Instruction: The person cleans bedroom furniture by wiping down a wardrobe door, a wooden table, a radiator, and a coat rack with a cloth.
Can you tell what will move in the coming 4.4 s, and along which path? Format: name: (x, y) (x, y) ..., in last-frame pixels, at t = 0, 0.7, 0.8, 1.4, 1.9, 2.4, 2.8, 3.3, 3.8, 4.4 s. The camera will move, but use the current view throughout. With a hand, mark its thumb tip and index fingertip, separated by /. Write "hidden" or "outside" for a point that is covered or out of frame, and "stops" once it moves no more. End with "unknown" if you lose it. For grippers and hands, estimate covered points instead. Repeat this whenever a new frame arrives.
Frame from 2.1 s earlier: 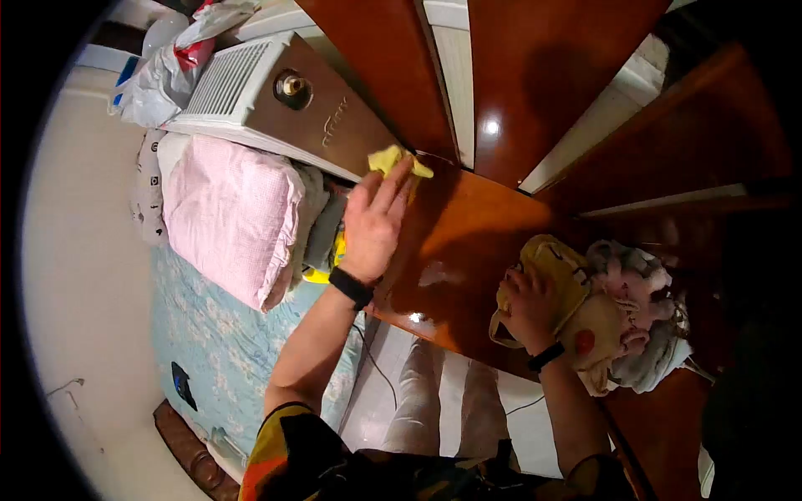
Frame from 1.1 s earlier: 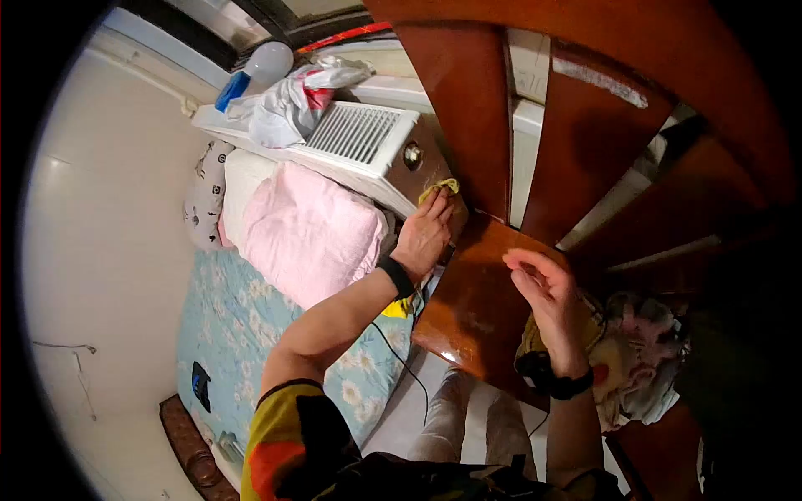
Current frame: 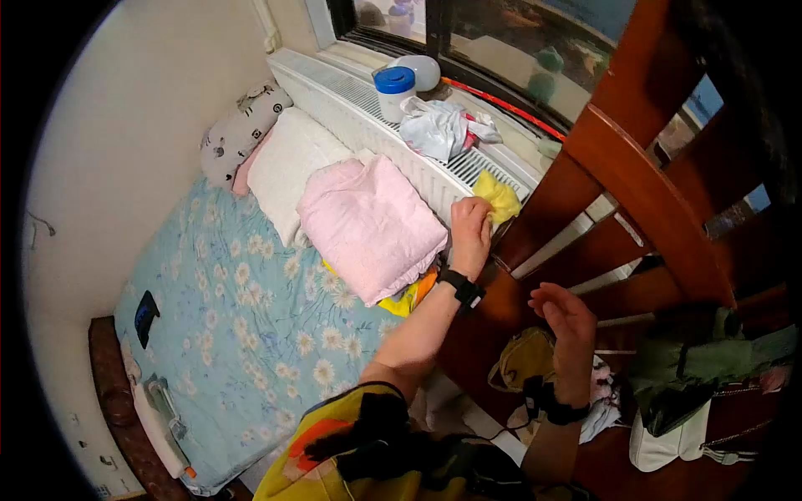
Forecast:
yellow cleaning cloth: (496, 197) (556, 190) (582, 220) (583, 64) (664, 177) (661, 184) (696, 233) (727, 299) (736, 324) (631, 150)
green shoulder bag: (683, 366) (683, 366) (683, 366) (683, 366) (683, 366) (683, 366) (683, 366) (698, 421) (697, 415) (693, 411)
left hand: (487, 219)/(490, 210) (534, 219)/(543, 167) (558, 240)/(574, 192) (562, 82)/(567, 54) (651, 190)/(670, 170) (632, 180)/(661, 168) (667, 223)/(697, 213) (709, 298)/(735, 289) (724, 320)/(742, 321) (609, 143)/(633, 129)
right hand: (549, 302)/(544, 285) (601, 239)/(600, 211) (622, 235)/(620, 206) (650, 256)/(670, 219) (710, 260)/(719, 239) (722, 321)/(738, 312) (738, 351)/(748, 341) (717, 417)/(724, 406) (713, 413)/(723, 400) (712, 395)/(720, 387)

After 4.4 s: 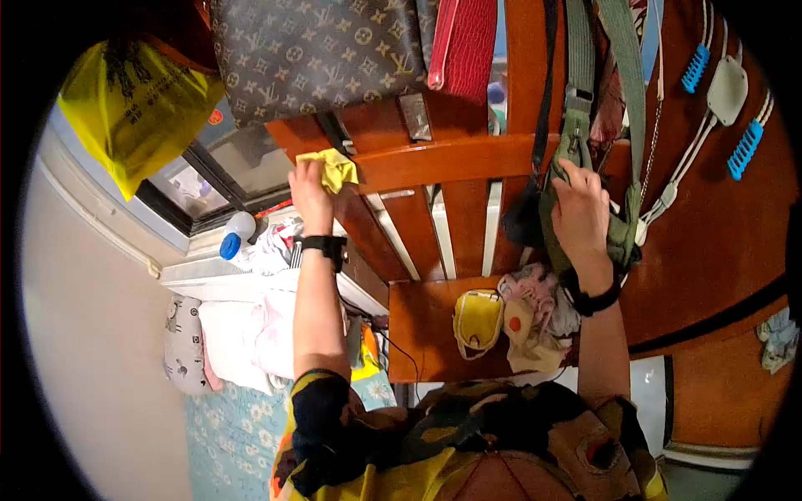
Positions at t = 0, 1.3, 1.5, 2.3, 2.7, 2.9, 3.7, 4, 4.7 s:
yellow cleaning cloth: (332, 168) (464, 156) (528, 148) (586, 170) (577, 167) (573, 166) (552, 160) (506, 156) (585, 179)
green shoulder bag: (581, 219) (590, 244) (609, 237) (642, 243) (647, 243) (648, 249) (577, 205) (557, 212) (541, 187)
small black shoulder bag: (523, 219) (512, 263) (520, 272) (552, 287) (563, 282) (564, 285) (540, 302) (560, 292) (488, 229)
left hand: (319, 180)/(320, 159) (446, 169)/(454, 148) (508, 158)/(521, 139) (578, 136)/(586, 139) (619, 139)/(620, 137) (621, 143)/(622, 140) (560, 153)/(560, 145) (487, 148)/(497, 137) (575, 187)/(565, 135)
right hand: (561, 197)/(559, 186) (592, 202)/(594, 172) (595, 216)/(590, 185) (588, 216)/(585, 187) (594, 212)/(595, 187) (595, 212)/(596, 187) (580, 211)/(584, 181) (589, 209)/(587, 178) (636, 223)/(624, 178)

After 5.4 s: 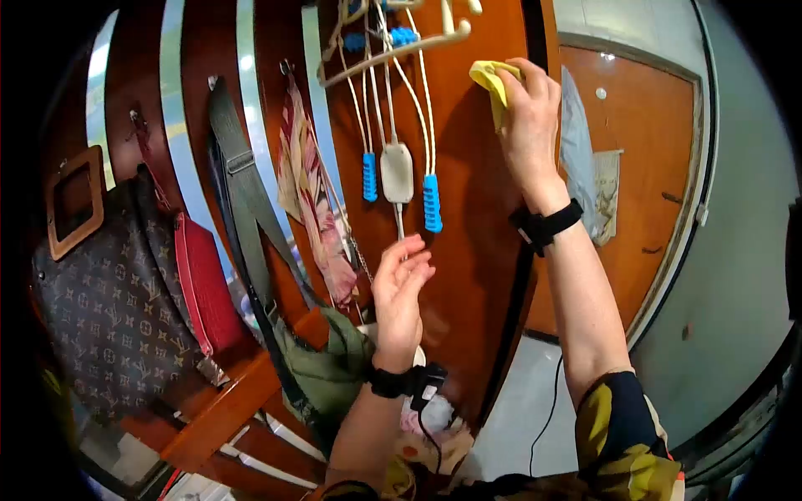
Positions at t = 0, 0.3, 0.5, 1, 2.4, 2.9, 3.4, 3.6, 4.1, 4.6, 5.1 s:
yellow cleaning cloth: (493, 83) (429, 164) (435, 81) (416, 24) (459, 220) (409, 249) (371, 256) (359, 258) (427, 262) (437, 291) (476, 281)
white handbag with chain strap: (389, 338) (389, 338) (389, 338) (389, 338) hidden (403, 360) (395, 371) (397, 368) (398, 363) (403, 361) (393, 352)
white shoe dryer with cords: (397, 173) (397, 173) (397, 173) (397, 173) (401, 171) (372, 173) (352, 199) (351, 199) (352, 175) (355, 176) (412, 288)
left hand: (424, 264)/(417, 241) (436, 266)/(434, 248) (443, 270)/(444, 243) (467, 236)/(455, 190) (421, 294)/(417, 266) (383, 285)/(376, 286) (365, 293)/(357, 294) (365, 293)/(359, 293) (369, 290)/(364, 290) (377, 291)/(372, 284) (430, 331)/(430, 317)
right hand: (507, 97)/(499, 69) (455, 166)/(450, 150) (464, 93)/(457, 82) (447, 34)/(439, 20) (480, 230)/(469, 212) (429, 244)/(427, 238) (380, 167)/(363, 163) (373, 250)/(370, 238) (449, 263)/(445, 255) (455, 290)/(454, 284) (494, 286)/(489, 278)

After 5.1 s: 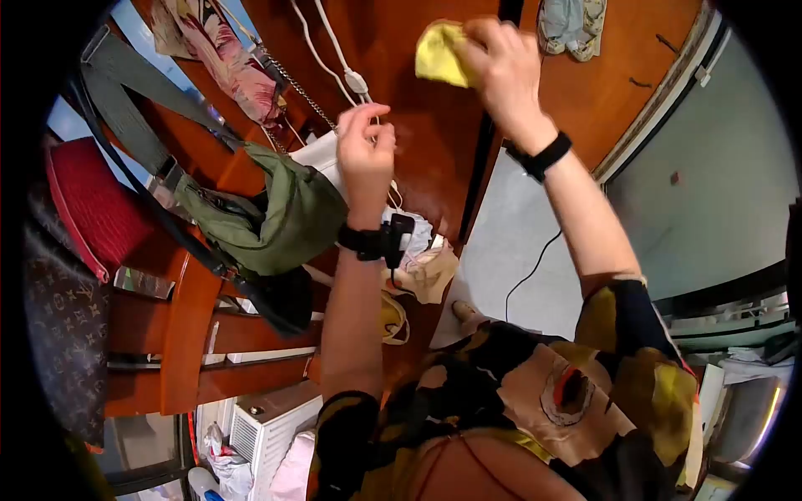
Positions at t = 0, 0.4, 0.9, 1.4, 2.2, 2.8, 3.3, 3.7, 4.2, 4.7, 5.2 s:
yellow cleaning cloth: (444, 54) (432, 195) (455, 153) (443, 188) hidden hidden (425, 186) (428, 200) (456, 228) (440, 224) (418, 258)
pile of pink, beige and pale blue fabric bags: (421, 261) (421, 261) (421, 261) (421, 261) (421, 261) (421, 261) (421, 261) (421, 261) (421, 261) (421, 261) (383, 246)
left hand: (388, 129)/(385, 110) (436, 203)/(429, 188) (449, 159)/(433, 141) (440, 189)/(419, 181) (384, 163)/(371, 163) (395, 196)/(384, 196) (444, 189)/(424, 183) (437, 199)/(418, 194) (459, 226)/(447, 222) (445, 230)/(431, 222) (414, 266)/(403, 254)
right hand: (471, 59)/(463, 49) (446, 200)/(448, 194) (487, 119)/(473, 100) (447, 122)/(435, 110) (447, 147)/(436, 141) (466, 154)/(453, 149) (468, 162)/(456, 157) (474, 178)/(467, 183) (472, 190)/(466, 192) (444, 211)/(439, 209) (409, 252)/(407, 230)

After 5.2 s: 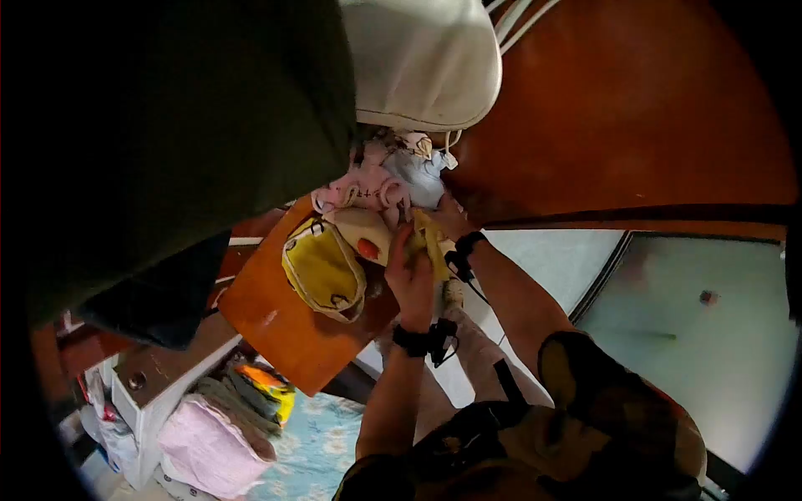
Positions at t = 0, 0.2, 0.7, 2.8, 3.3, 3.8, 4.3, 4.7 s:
yellow cleaning cloth: (429, 243) (436, 234) (462, 172) hidden hidden (492, 246) (465, 231) (479, 236)
pile of pink, beige and pale blue fabric bags: (382, 194) (380, 190) (356, 218) stops
left hand: (417, 254)/(408, 225) (425, 243)/(420, 214) (454, 168)/(437, 150) (396, 131)/(390, 122) (428, 171)/(422, 162) (481, 241)/(476, 232) (453, 226)/(454, 213) (466, 241)/(465, 235)
right hand: (412, 208)/(423, 175) (412, 211)/(422, 188) (392, 248)/(394, 225) (445, 235)/(440, 225) (479, 239)/(471, 233) (499, 264)/(492, 260) (507, 259)/(498, 256) (512, 261)/(503, 257)

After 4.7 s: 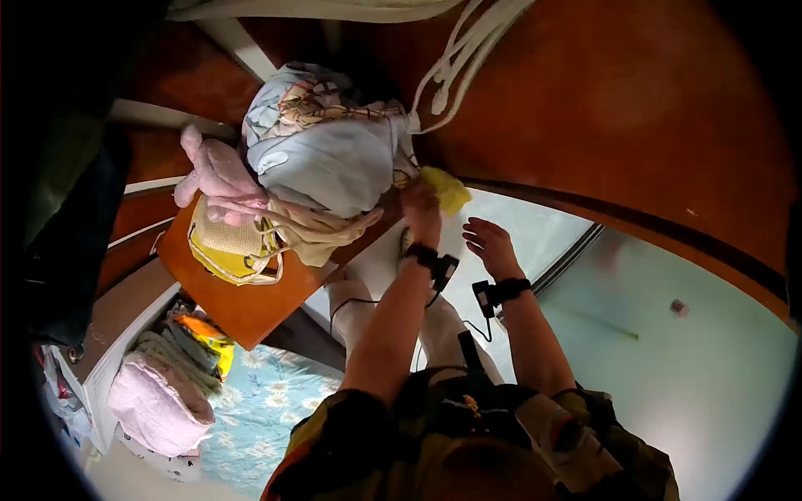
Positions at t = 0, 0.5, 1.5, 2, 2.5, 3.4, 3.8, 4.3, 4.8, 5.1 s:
yellow cleaning cloth: (445, 190) (500, 187) (641, 342) hidden hidden hidden hidden hidden hidden hidden
left hand: (429, 194)/(428, 187) (492, 186)/(486, 174) (687, 339)/(740, 158) unknown
right hand: (478, 227)/(469, 220) (489, 232)/(478, 225) (628, 324)/(622, 294) unknown

